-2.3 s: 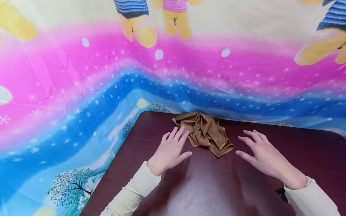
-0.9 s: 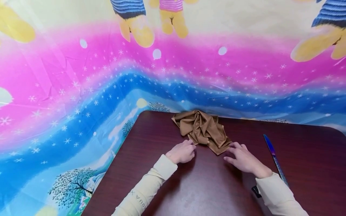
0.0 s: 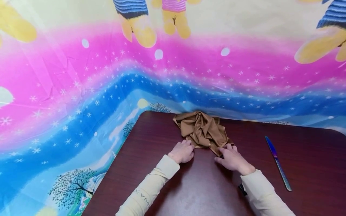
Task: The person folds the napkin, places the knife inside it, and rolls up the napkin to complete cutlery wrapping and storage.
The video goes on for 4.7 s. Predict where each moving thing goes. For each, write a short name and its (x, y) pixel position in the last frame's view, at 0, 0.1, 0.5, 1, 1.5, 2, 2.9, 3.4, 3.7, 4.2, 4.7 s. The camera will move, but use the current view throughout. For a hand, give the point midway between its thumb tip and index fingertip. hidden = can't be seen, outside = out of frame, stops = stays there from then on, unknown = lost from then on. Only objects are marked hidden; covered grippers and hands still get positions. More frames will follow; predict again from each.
brown cloth napkin: (203, 131) (203, 131) (202, 132) (202, 132) (203, 133) (203, 134) (204, 133) (203, 146) (203, 148) (204, 150) (205, 163)
left hand: (195, 152) (193, 151) (187, 150) (180, 147) (163, 138) (174, 150) (171, 144) (162, 142) (171, 150) (172, 152) (168, 155)
right hand: (219, 155) (219, 155) (218, 153) (220, 148) (243, 133) (226, 157) (233, 154) (267, 147) (246, 153) (236, 161) (246, 177)

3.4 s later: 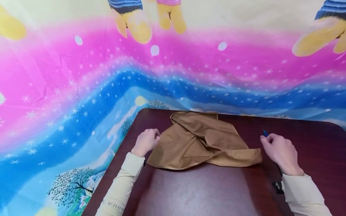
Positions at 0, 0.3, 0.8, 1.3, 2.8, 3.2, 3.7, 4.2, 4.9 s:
brown cloth napkin: (201, 142) (201, 144) (202, 146) (204, 159) (205, 164) (206, 164) (205, 166) (204, 158) (205, 162)
left hand: (161, 139) (170, 147) (171, 148) (167, 152) (170, 137) (176, 138) (172, 136) (172, 120) (176, 146)
right hand: (265, 142) (245, 148) (234, 156) (244, 171) (234, 136) (229, 143) (229, 151) (240, 132) (239, 153)

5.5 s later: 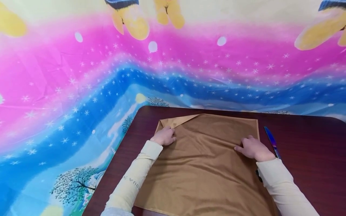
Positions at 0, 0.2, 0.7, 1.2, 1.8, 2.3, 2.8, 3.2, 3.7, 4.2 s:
left hand: (177, 137) (176, 135) (173, 130) (171, 126) (172, 129) (171, 123) (178, 139) (177, 144) (178, 153) (175, 163)
right hand: (241, 148) (242, 148) (242, 148) (242, 151) (242, 147) (242, 147) (237, 149) (238, 150) (239, 154) (244, 164)

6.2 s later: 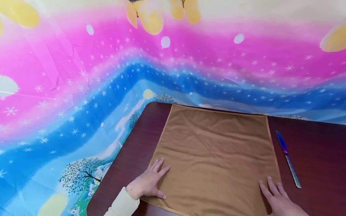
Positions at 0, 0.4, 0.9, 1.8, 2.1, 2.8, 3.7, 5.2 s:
left hand: (169, 183) (163, 186) (164, 187) (147, 198) (145, 201) (152, 197) (150, 195) (153, 191)

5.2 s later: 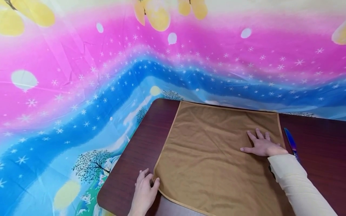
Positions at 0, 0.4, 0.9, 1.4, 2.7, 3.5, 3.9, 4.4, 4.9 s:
left hand: (159, 183) (163, 178) (169, 173) (174, 169) (185, 161) (191, 156) (193, 154) (196, 152) (202, 150)

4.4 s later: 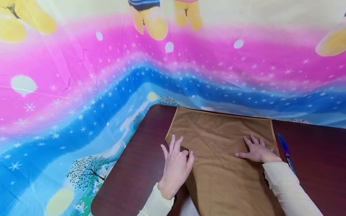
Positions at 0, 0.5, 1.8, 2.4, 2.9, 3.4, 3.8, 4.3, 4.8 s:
left hand: (192, 157) (198, 156) (207, 148) (211, 147) (214, 145) (213, 144) (214, 142) (214, 142) (206, 168)
right hand: (244, 147) (244, 147) (243, 148) (239, 147) (227, 145) (214, 153) (216, 148) (217, 143) (214, 141)

